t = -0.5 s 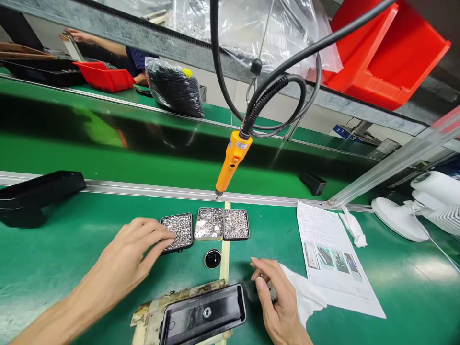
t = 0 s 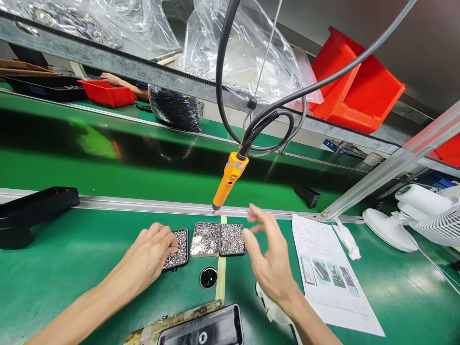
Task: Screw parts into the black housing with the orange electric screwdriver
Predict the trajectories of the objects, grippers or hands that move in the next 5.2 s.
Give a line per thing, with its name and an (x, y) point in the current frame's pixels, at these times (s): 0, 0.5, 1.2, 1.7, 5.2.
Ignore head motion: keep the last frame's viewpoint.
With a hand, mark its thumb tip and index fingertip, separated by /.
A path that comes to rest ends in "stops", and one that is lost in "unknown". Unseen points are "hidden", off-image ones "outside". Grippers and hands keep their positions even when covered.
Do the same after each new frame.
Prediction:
orange electric screwdriver: (229, 179) (242, 194) (249, 230) hidden (231, 302)
black plastic housing: (201, 332) (201, 332) (201, 332) (201, 332) (202, 343)
small silver screw: hidden (185, 278) (188, 294) (186, 298) (151, 338)
left hand: (177, 242)/(172, 252) (183, 276)/(178, 287) (190, 291)/(182, 291) (185, 297)/(183, 297) outside/(190, 316)
right hand: (246, 229)/(250, 206) (227, 183)/(227, 176) (232, 218)/(219, 223) unknown

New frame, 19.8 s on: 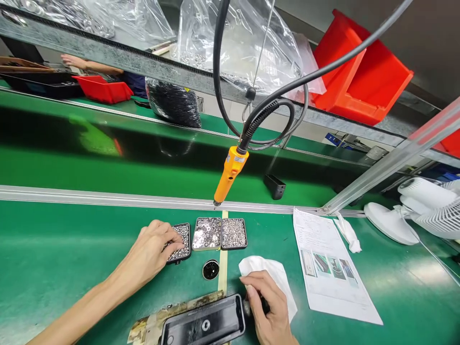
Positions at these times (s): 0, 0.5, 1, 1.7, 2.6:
orange electric screwdriver: (230, 174) (230, 173) (242, 210) (226, 223) (225, 236)
left hand: (184, 242)/(181, 247) (182, 259)/(184, 255) (190, 283)/(188, 281) (190, 284)/(189, 284) (186, 284)/(180, 271)
right hand: (253, 290)/(241, 286) (215, 183)/(227, 169) (230, 193)/(230, 203) (206, 216)/(214, 232) (189, 232)/(191, 239)

